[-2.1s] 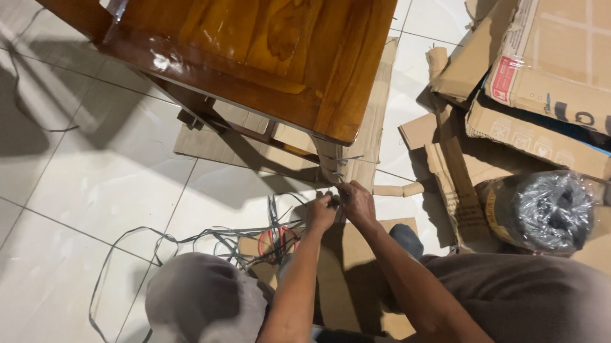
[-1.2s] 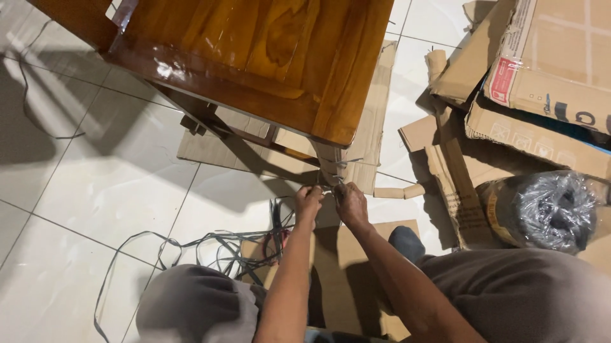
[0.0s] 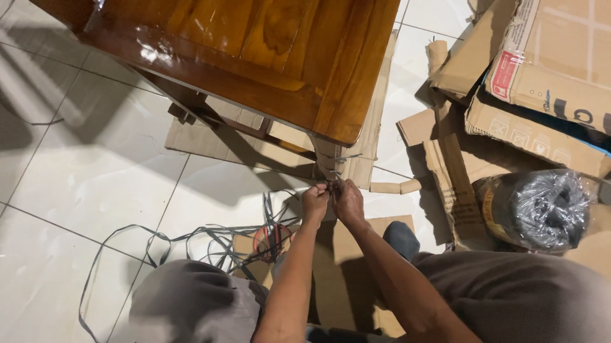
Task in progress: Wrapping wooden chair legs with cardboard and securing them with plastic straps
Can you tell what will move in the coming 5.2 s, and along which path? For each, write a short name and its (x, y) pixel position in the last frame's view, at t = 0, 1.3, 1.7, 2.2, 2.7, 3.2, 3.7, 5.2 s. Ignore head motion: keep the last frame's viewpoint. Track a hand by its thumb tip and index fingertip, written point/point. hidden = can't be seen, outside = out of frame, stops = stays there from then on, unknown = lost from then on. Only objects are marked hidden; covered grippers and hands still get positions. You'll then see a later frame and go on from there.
left hand: (327, 191)/(327, 186) (311, 185)/(313, 189) (329, 197)/(332, 195) (332, 188)/(335, 188) (316, 180)/(313, 173) (323, 186)/(326, 191) (327, 180)/(329, 180) (328, 176)/(327, 179)
right hand: (330, 190)/(333, 187) (341, 181)/(341, 176) (343, 180)/(342, 177) (343, 182)/(343, 177) (344, 182)/(343, 177) (336, 182)/(336, 181) (334, 185)/(334, 182) (333, 180)/(337, 181)

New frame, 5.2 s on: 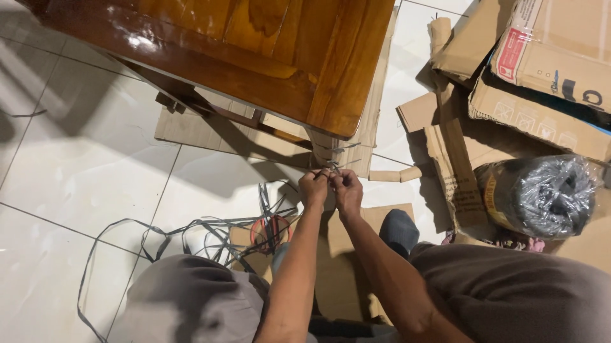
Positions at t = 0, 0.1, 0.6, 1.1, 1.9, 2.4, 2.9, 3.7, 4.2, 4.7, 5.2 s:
glossy wooden chair: (246, 52) (246, 52) (246, 52) (246, 52) (246, 52) (246, 52) (246, 52) (246, 52) (246, 52) (246, 52) (216, 34)
black plastic tying strap: (332, 170) (332, 169) (333, 169) (334, 169) (330, 170) (331, 170) (325, 172) (327, 170) (331, 172) (319, 193) (319, 193)
left hand: (326, 170)/(325, 172) (325, 170)/(325, 173) (325, 175)/(330, 175) (325, 175)/(326, 176) (319, 171)/(320, 174) (310, 163)/(309, 164) (311, 173)/(312, 171) (310, 163)/(311, 162) (303, 161)/(299, 159) (251, 126)/(253, 125) (117, 76)/(131, 74)
right hand: (331, 174)/(335, 175) (332, 175)/(334, 176) (333, 178)/(335, 176) (332, 173)/(334, 175) (332, 174)/(333, 177) (354, 173)/(354, 169) (330, 181)/(333, 179) (332, 179)/(332, 181) (357, 180)/(357, 182) (381, 107)/(379, 98) (292, 83)/(323, 38)

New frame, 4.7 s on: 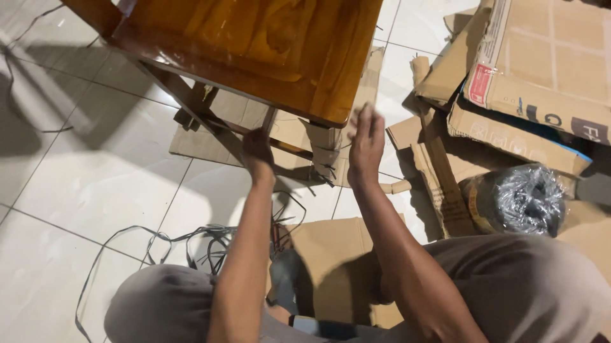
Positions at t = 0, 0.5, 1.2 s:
left hand: (262, 132)/(263, 131) (165, 84)/(174, 83) (164, 58)/(170, 61)
right hand: (366, 110)/(366, 106) (300, 85)/(323, 55) (331, 66)/(327, 52)

